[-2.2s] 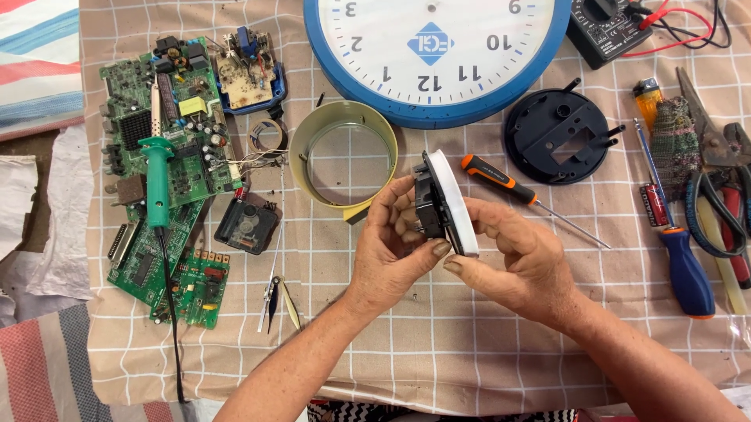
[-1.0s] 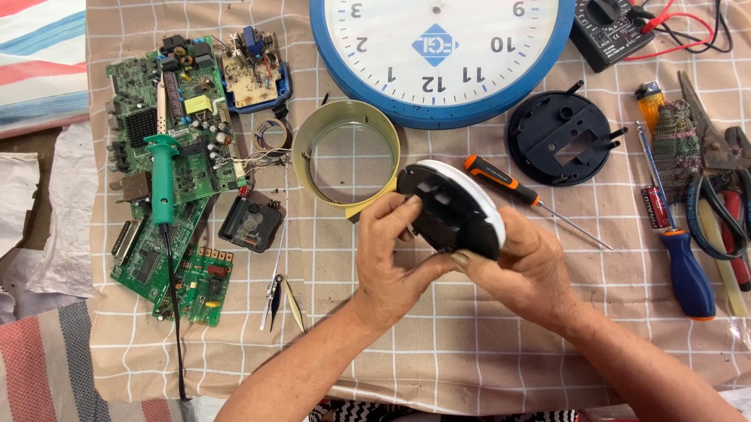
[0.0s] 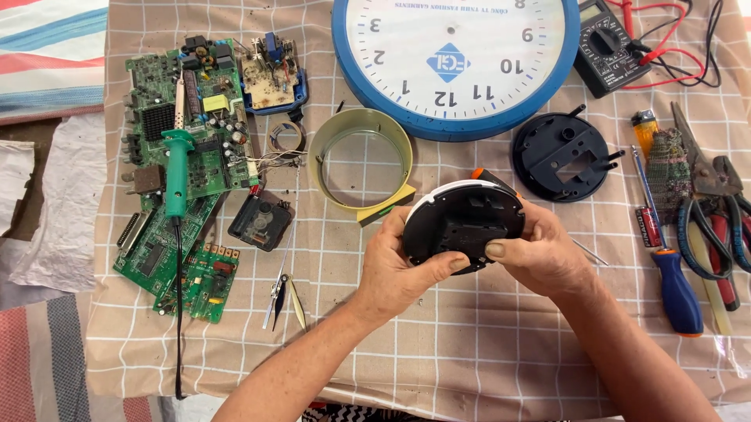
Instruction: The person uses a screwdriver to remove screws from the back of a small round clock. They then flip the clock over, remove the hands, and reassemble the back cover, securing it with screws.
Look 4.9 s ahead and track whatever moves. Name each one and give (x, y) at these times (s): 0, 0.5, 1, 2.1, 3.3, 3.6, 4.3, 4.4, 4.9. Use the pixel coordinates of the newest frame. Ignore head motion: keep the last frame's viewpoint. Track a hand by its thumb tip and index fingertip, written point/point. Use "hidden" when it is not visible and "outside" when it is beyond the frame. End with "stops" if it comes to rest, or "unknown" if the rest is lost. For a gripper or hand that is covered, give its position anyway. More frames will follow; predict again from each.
small round black clock body with white dial: (464, 226) (469, 230) (471, 234) (464, 228) (468, 228) (468, 230) (466, 233) (465, 236) (464, 243)
left hand: (463, 257)/(434, 217) (473, 270)/(441, 236) (453, 259)/(450, 246) (455, 256)/(442, 235) (459, 258)/(447, 217) (460, 261)/(446, 225) (455, 249)/(443, 232) (449, 245)/(442, 228) (460, 251)/(456, 234)
right hand: (475, 251)/(477, 214) (491, 247)/(481, 214) (494, 247)/(479, 214) (474, 239)/(476, 213) (469, 245)/(475, 212) (469, 248)/(477, 215) (469, 251)/(478, 217) (468, 250)/(474, 216) (463, 251)/(468, 223)

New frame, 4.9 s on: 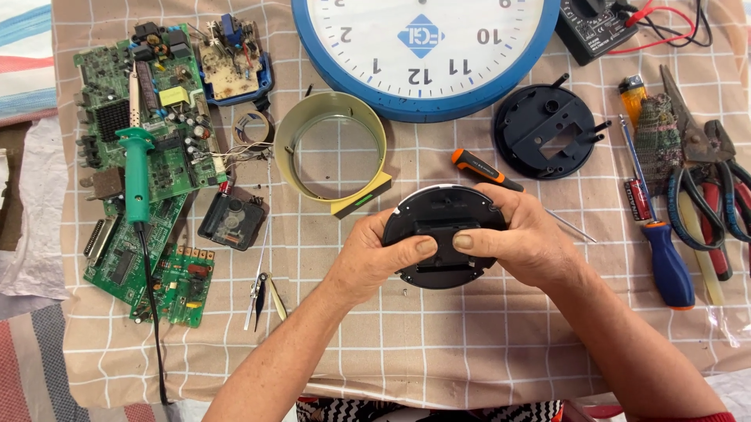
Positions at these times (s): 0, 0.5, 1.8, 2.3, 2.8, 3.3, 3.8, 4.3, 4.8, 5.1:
small round black clock body with white dial: (445, 236) (437, 234) (399, 213) (418, 225) (416, 221) (421, 230) (427, 233) stops
left hand: (441, 244)/(437, 226) (438, 235)/(432, 219) (386, 217)/(384, 207) (403, 224)/(401, 210) (409, 217)/(406, 199) (409, 229)/(414, 204) (412, 235)/(421, 211) stops
right hand: (443, 245)/(447, 215) (448, 239)/(445, 204) (414, 290)/(406, 291) (408, 295)/(397, 291) (412, 293)/(405, 293) (413, 301)/(403, 298) (416, 294)/(414, 302) (441, 340)/(436, 348) (531, 265)/(529, 261) (517, 230)/(514, 231)

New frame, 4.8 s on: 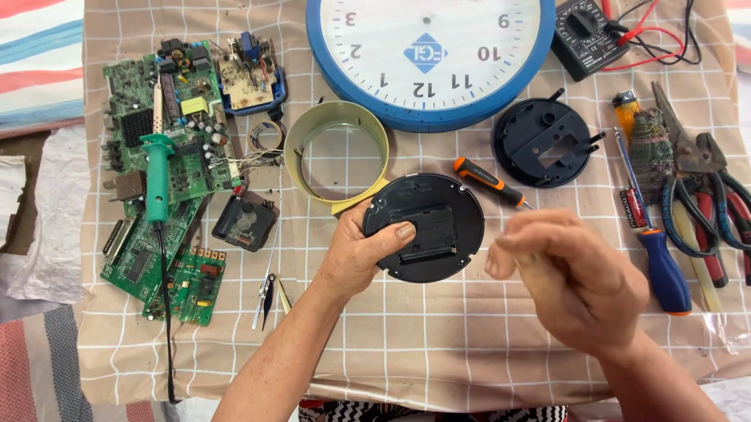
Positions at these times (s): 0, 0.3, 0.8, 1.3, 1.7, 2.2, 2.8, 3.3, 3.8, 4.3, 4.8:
left hand: (409, 230)/(421, 210) (408, 230)/(420, 210) (409, 229)/(421, 210) (422, 230)/(419, 208) (421, 230)/(419, 209) (423, 231)/(420, 212) (423, 231)/(420, 210) (423, 230)/(421, 212) (422, 231)/(421, 212) (428, 233)/(424, 210) (430, 234)/(425, 209)
right hand: (514, 251)/(511, 246) (504, 223)/(500, 222) (493, 219)/(489, 216) (496, 215)/(488, 214) (494, 221)/(487, 225) (491, 222)/(480, 225) (494, 214)/(484, 213) (471, 227)/(470, 227) (462, 236)/(460, 236) (464, 239)/(457, 241) (466, 240)/(459, 243)

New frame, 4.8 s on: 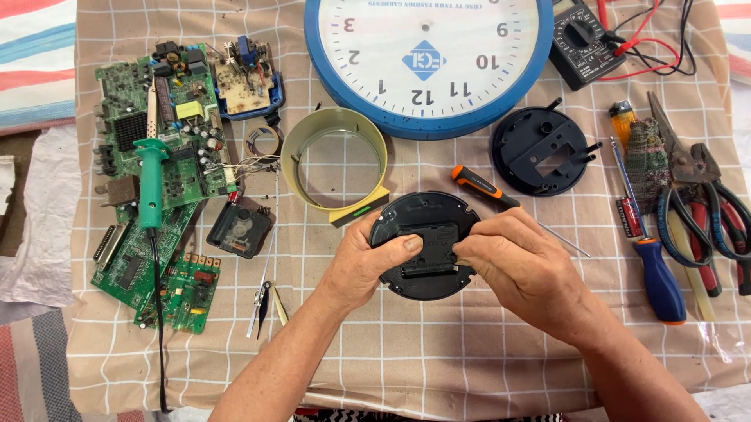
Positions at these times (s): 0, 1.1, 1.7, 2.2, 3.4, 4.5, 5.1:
right hand: (465, 247)/(459, 250) (467, 249)/(457, 254) (467, 249)/(458, 252) (473, 244)/(460, 251) (473, 242)/(461, 246) (481, 252)/(467, 251) (483, 249)/(465, 248)

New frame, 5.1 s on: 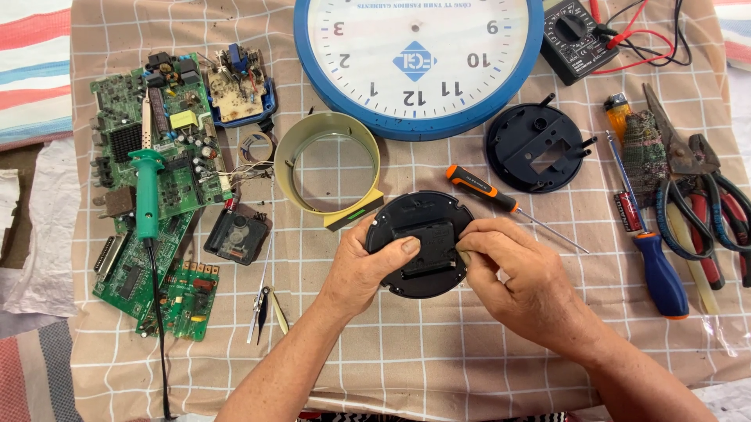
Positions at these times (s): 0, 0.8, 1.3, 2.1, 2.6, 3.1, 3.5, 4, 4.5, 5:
small round black clock body with white dial: (420, 244) (364, 198) (399, 224) (402, 225) (405, 226) (407, 229) (409, 231) stops
left hand: (415, 242)/(423, 220) (358, 211)/(357, 183) (391, 229)/(386, 204) (394, 229)/(390, 206) (397, 229)/(394, 203) (398, 233)/(394, 203) (401, 235)/(397, 205) (403, 236)/(400, 208) (405, 236)/(401, 208) (412, 232)/(408, 206)
right hand: (477, 250)/(459, 249) (470, 270)/(464, 279) (455, 264)/(453, 273) (455, 256)/(458, 269) (456, 258)/(456, 271) (455, 256)/(450, 268) (463, 253)/(462, 267) (470, 259)/(464, 269) (471, 248)/(471, 257) (493, 235)/(487, 237)

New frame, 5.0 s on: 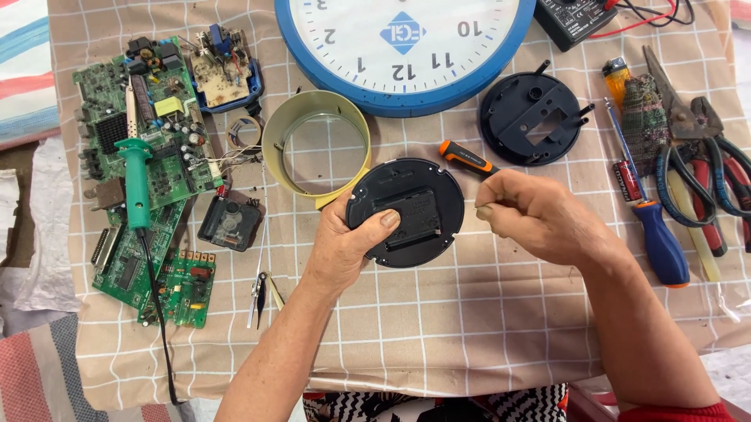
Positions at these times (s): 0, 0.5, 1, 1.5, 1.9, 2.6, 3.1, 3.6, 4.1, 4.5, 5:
small round black clock body with white dial: (405, 213) (414, 220) (419, 221) (418, 222) (416, 223) (420, 229) (428, 252) (436, 203) (418, 210) (418, 212) (377, 186)
left hand: (405, 213)/(399, 186) (416, 225)/(408, 195) (426, 228)/(416, 201) (424, 227)/(413, 199) (415, 221)/(407, 194) (417, 226)/(412, 200) (433, 250)/(430, 221) (400, 213)/(401, 189) (426, 217)/(412, 190) (424, 219)/(410, 190) (382, 196)/(366, 168)
right hand: (489, 213)/(483, 215) (463, 225)/(459, 228) (465, 230)/(462, 233) (464, 230)/(460, 232) (475, 221)/(465, 219) (482, 205)/(493, 173) (442, 247)/(433, 190) (459, 201)/(469, 159) (433, 215)/(453, 187) (428, 219)/(450, 191) (459, 187)/(446, 189)

